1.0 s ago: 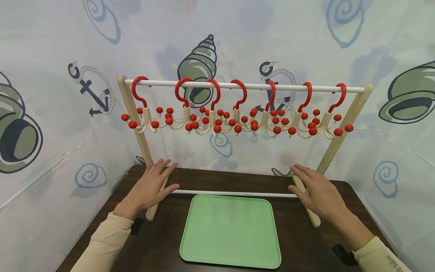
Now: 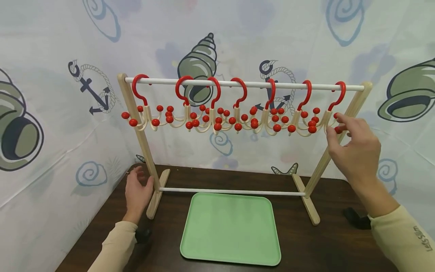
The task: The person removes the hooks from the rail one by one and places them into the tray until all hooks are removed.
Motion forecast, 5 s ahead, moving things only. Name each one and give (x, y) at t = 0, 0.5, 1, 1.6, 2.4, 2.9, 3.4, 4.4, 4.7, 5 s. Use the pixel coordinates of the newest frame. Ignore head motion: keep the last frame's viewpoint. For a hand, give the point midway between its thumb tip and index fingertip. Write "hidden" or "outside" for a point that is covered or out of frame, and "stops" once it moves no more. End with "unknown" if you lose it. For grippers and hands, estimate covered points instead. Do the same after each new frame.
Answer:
red and cream multi-prong hook: (328, 116) (328, 116) (328, 116) (334, 111) (353, 145) (287, 212) (261, 211) (259, 205) stops
left hand: (141, 171) (150, 175) (151, 178) stops
right hand: (325, 122) (323, 114) (322, 114) (330, 110) (347, 147) (280, 211) (255, 209) (255, 204) (267, 198) (287, 175)

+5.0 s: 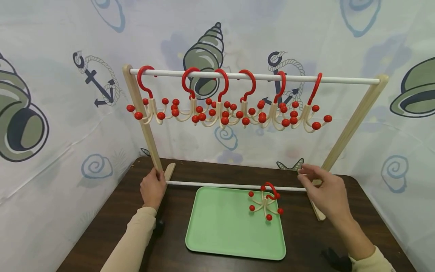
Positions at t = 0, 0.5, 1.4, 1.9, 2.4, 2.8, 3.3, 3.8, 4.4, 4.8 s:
red and cream multi-prong hook: (307, 110) (307, 110) (305, 110) (324, 103) (331, 148) (300, 206) (283, 228) (269, 223) stops
right hand: (295, 171) (317, 106) (300, 107) (319, 101) (325, 149) (293, 206) (278, 227) (265, 221) (262, 218) (266, 222)

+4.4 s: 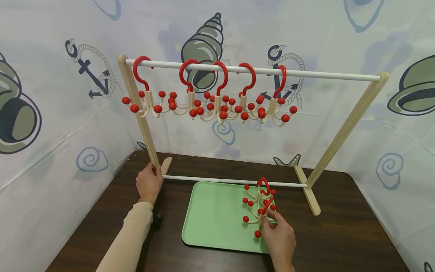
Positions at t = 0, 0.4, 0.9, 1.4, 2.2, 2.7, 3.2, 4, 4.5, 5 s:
red and cream multi-prong hook: (273, 103) (273, 103) (273, 103) (273, 103) (274, 102) (280, 101) (304, 101) (244, 176) (243, 187) (242, 187)
right hand: (258, 214) (263, 217) (294, 185) (287, 118) (266, 101) (274, 100) (297, 102) (237, 176) (236, 185) (235, 185)

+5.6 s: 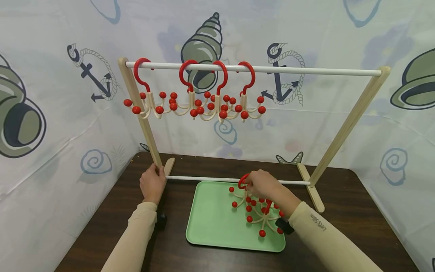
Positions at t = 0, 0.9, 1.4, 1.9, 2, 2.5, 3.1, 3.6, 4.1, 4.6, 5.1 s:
red and cream multi-prong hook: (243, 100) (243, 100) (244, 100) (245, 99) (247, 98) (259, 91) (297, 99) (288, 137) (250, 214) (246, 223) (241, 227)
right hand: (240, 187) (258, 113) (241, 95) (238, 99) (240, 98) (252, 91) (288, 98) (280, 140) (243, 213) (240, 220) (234, 223)

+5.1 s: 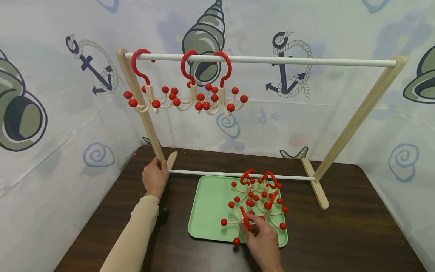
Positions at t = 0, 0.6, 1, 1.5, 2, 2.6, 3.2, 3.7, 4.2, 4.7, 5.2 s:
red and cream multi-prong hook: (243, 223) (245, 215) (250, 214) (252, 214) (246, 216) stops
red and cream multi-prong hook: (222, 93) (222, 93) (222, 93) (222, 93) (222, 93) (222, 93) (222, 93) (220, 93) (221, 93) (232, 88) (247, 93)
right hand: (236, 218) (238, 215) (244, 215) (247, 214) (254, 215) (263, 158) (227, 87) (215, 92) (215, 94) (226, 90) (240, 96)

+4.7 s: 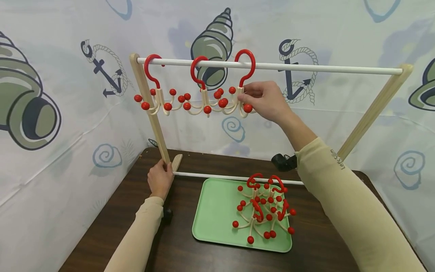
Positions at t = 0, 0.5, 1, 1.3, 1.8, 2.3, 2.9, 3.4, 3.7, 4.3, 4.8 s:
red and cream multi-prong hook: (239, 92) (254, 97) (239, 154) (230, 172) (229, 181) (231, 188) stops
right hand: (234, 94) (247, 100) (230, 154) (224, 173) (224, 177) (228, 185) (233, 183) (225, 145) (213, 100) (195, 92) (204, 87)

